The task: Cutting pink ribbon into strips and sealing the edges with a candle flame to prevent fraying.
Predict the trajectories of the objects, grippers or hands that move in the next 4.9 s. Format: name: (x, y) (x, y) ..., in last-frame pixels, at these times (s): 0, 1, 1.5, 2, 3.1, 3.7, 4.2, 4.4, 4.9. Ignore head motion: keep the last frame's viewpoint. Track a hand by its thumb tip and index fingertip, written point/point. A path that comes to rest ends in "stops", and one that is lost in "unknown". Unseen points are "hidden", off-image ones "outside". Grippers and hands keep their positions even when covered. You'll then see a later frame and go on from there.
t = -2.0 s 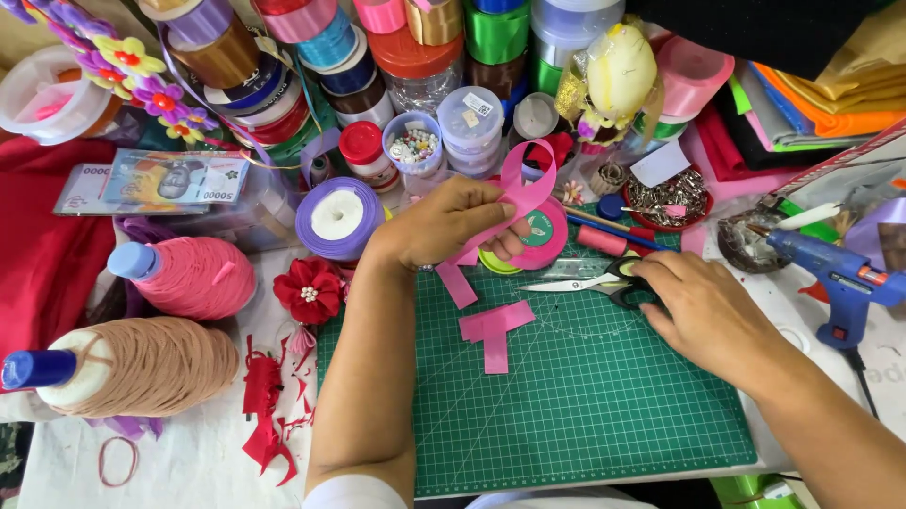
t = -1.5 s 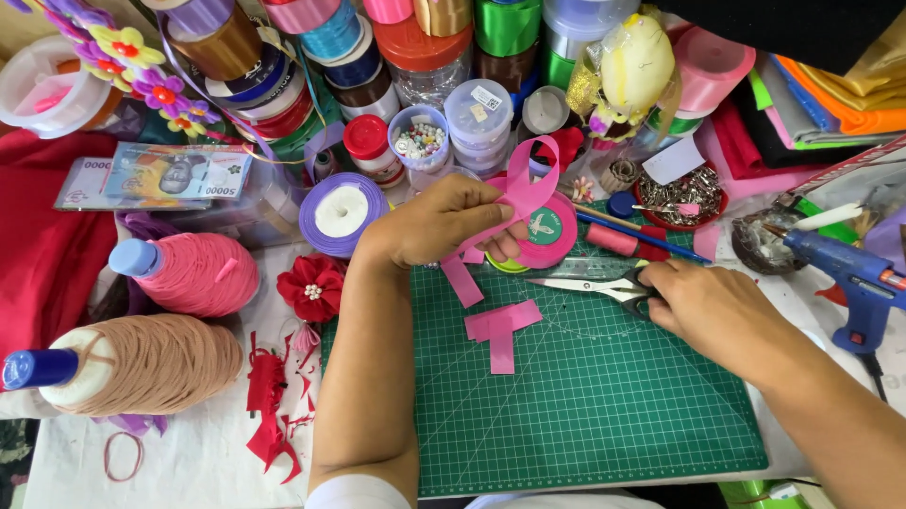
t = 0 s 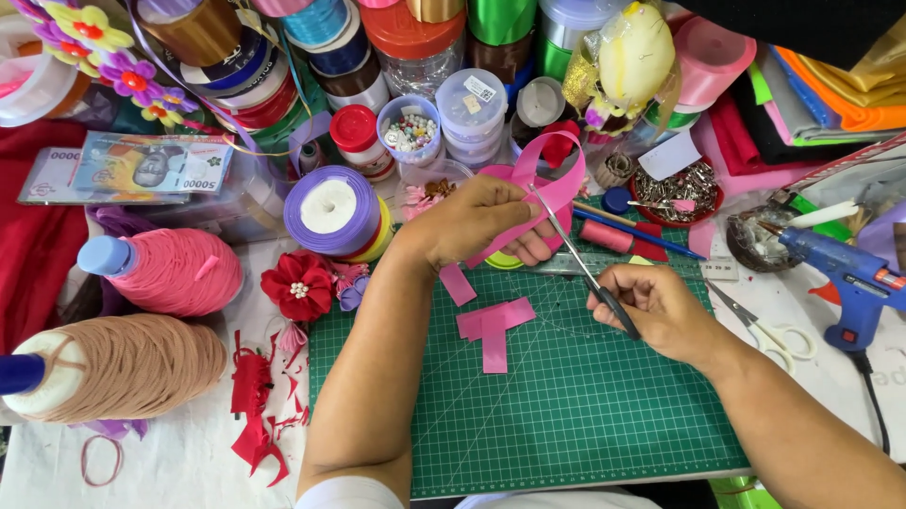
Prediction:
black-handled scissors: (586, 276) (587, 275) (587, 274) (604, 278) (604, 347) stops
bunch of pink ribbon strips: (527, 209) (528, 208) (527, 208) (520, 216) (525, 208) (502, 183) (478, 175) (494, 167) (531, 171)
left hand: (540, 211)/(557, 235) (539, 216)/(557, 238) (539, 216)/(556, 238) (529, 212)/(550, 232) (516, 215)/(516, 228) (495, 164)/(515, 182) (490, 138)/(520, 142) (499, 127)/(539, 110) (516, 155)/(559, 120)
right hand: (586, 310)/(593, 313) (586, 311)/(601, 317) (589, 309)/(603, 315) (622, 321)/(620, 316) (553, 221)/(541, 223) (678, 247)/(653, 251) (807, 296)/(766, 244) (680, 187)/(698, 163) (541, 196)/(548, 199)

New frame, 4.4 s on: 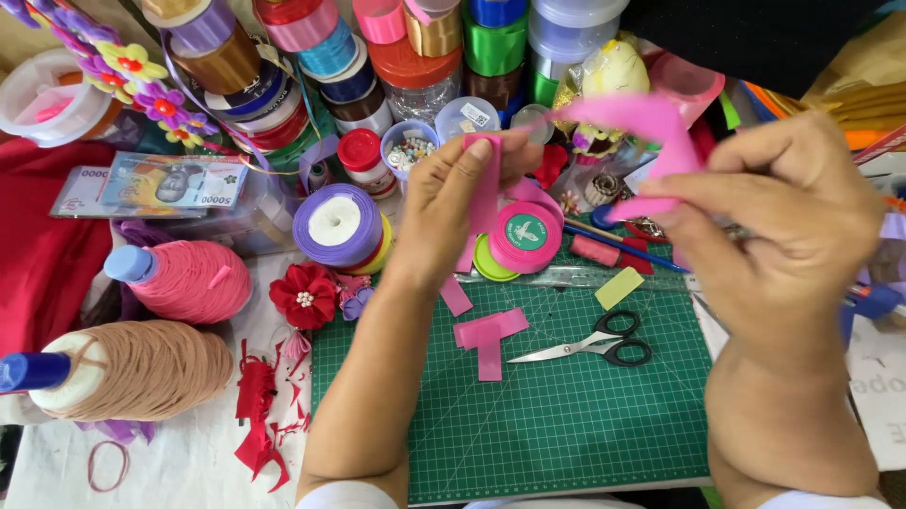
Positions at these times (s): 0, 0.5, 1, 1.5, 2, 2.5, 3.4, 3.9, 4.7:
bunch of pink ribbon strips: (484, 181) (517, 185) (528, 191) (533, 190) (531, 190) (531, 191) (564, 226) (571, 218) (573, 204)
left hand: (488, 147)/(524, 133) (504, 171)/(542, 141) (510, 186)/(555, 152) (529, 189)/(555, 153) (526, 188)/(555, 152) (526, 184)/(550, 149) (562, 191)/(598, 193) (578, 203)/(608, 210) (573, 205)/(590, 226)
right hand: (643, 197)/(658, 176) (525, 206)/(531, 209) (535, 187)/(548, 186) (534, 187)/(555, 182) (532, 189)/(554, 181) (532, 190)/(554, 181) (569, 173)/(569, 178) (584, 168)/(580, 165) (579, 179)/(579, 174)

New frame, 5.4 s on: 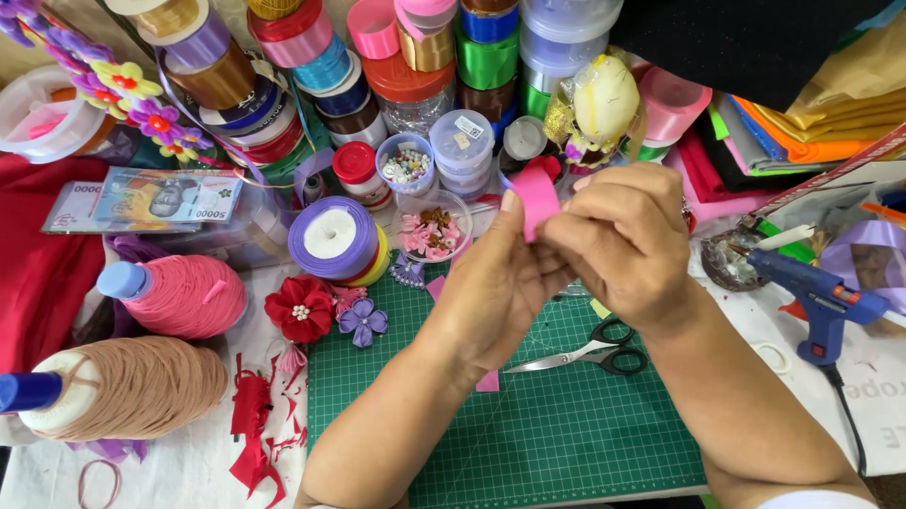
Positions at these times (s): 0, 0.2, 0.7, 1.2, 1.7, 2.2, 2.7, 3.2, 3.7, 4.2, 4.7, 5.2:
black-handled scissors: (587, 352) (587, 352) (587, 352) (587, 352) (587, 352) (594, 349) (637, 322) (597, 306) (594, 300) stops
bunch of pink ribbon strips: (535, 202) (520, 186) (489, 212) (480, 209) (489, 219) (511, 258) (505, 250) (513, 243) (526, 246) stops
left hand: (509, 198)/(586, 214) (535, 204)/(581, 193) (482, 173)/(523, 167) (478, 168)/(512, 174) (505, 190)/(532, 218) (527, 261)/(538, 302) (518, 252)/(528, 289) (523, 254)/(542, 290) (540, 251)/(553, 286) (538, 256)/(555, 287) (538, 257)/(556, 290) (544, 259)/(561, 298)
right hand: (537, 231)/(548, 224) (527, 227)/(534, 229) (496, 243)/(512, 235) (487, 254)/(504, 242) (588, 284)/(568, 269) (636, 362)/(631, 348) (654, 335)/(639, 336) (618, 351)/(595, 334) (597, 351)/(596, 333) (596, 348)/(600, 335) (598, 346)/(606, 338) (607, 335)/(614, 339)

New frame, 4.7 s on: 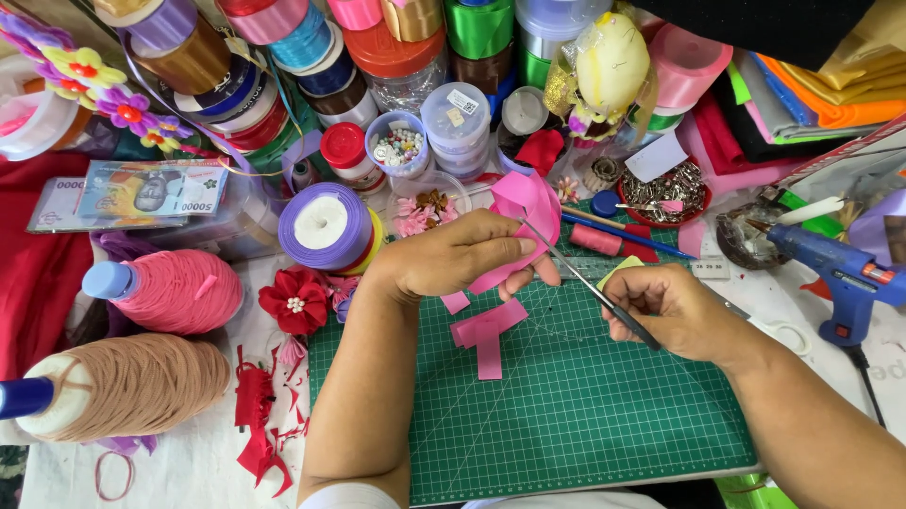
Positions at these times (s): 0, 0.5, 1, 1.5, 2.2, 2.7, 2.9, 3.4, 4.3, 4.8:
black-handled scissors: (593, 287) (594, 286) (619, 324) (568, 392) stops
bunch of pink ribbon strips: (521, 233) (520, 234) (464, 237) (418, 199) (400, 156) (429, 155) (427, 154) (442, 163) (448, 172) (460, 164)
left hand: (531, 244)/(551, 279) (536, 248)/(557, 287) (483, 216)/(513, 247) (422, 158)/(468, 178) (373, 124)/(420, 108) (422, 154)/(463, 115) (419, 155)/(462, 112) (428, 143)/(464, 101) (423, 144)/(464, 137) (457, 139)/(472, 108)
right hand: (599, 334)/(608, 325) (610, 320)/(618, 323) (651, 342)/(641, 320) (543, 234)/(541, 231) (481, 134)/(488, 139) (465, 169)/(444, 157) (453, 170)/(435, 154) (456, 152)/(458, 137) (448, 177)/(442, 164) (458, 166)/(453, 156)

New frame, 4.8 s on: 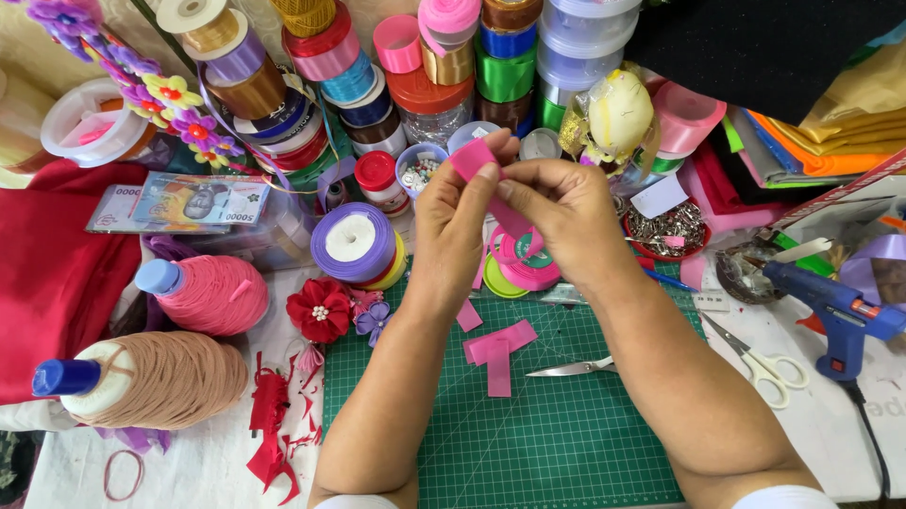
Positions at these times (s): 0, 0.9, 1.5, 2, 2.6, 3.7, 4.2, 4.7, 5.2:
black-handled scissors: (597, 366) (597, 366) (597, 366) (611, 357) (639, 358) (533, 267) (538, 264) stops
bunch of pink ribbon strips: (491, 188) (479, 173) (483, 188) (459, 174) (446, 169) (471, 186) (480, 190) stops
left hand: (490, 167)/(504, 142) (457, 159)/(452, 161) (507, 186)/(498, 182) (486, 169)/(488, 164) (473, 163)/(476, 156) (503, 167)/(493, 169) (510, 170)/(501, 174) stops
right hand: (489, 190)/(485, 181) (496, 195)/(498, 194) (523, 211)/(525, 182) (661, 371)/(647, 342) (676, 387)/(682, 373) (526, 296)/(520, 300) (529, 295)/(523, 299) (530, 297)/(529, 303) (531, 296)/(532, 304)

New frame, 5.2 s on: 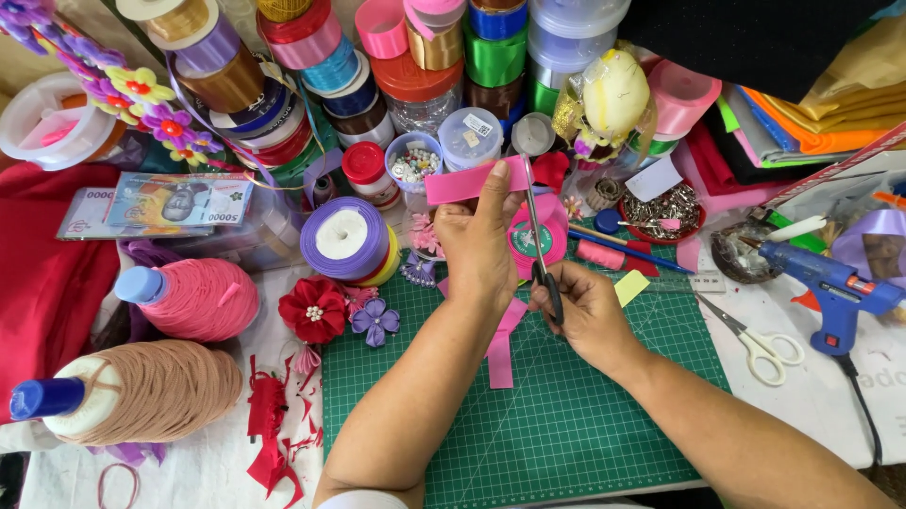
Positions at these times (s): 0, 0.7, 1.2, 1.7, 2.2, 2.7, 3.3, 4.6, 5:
black-handled scissors: (539, 254) (630, 368) stops
bunch of pink ribbon strips: (476, 181) (491, 176) (537, 194) (568, 180) (556, 169) (547, 172) (547, 171) (550, 170) (559, 223)
left hand: (510, 161)/(498, 165) (526, 178)/(529, 174) (580, 224)/(576, 212) (560, 194)/(570, 217) (549, 175)/(556, 176) (564, 180)/(552, 166) (553, 173)/(548, 162) (545, 181)/(562, 193) (501, 195)/(503, 194)
right hand: (530, 287)/(531, 295) (662, 390)/(660, 365) (571, 215)/(582, 180) (566, 166)/(580, 169) (561, 162)/(569, 155) (556, 165)/(566, 167) (557, 165)/(559, 161) (550, 166)/(552, 169) (578, 221)/(600, 240)

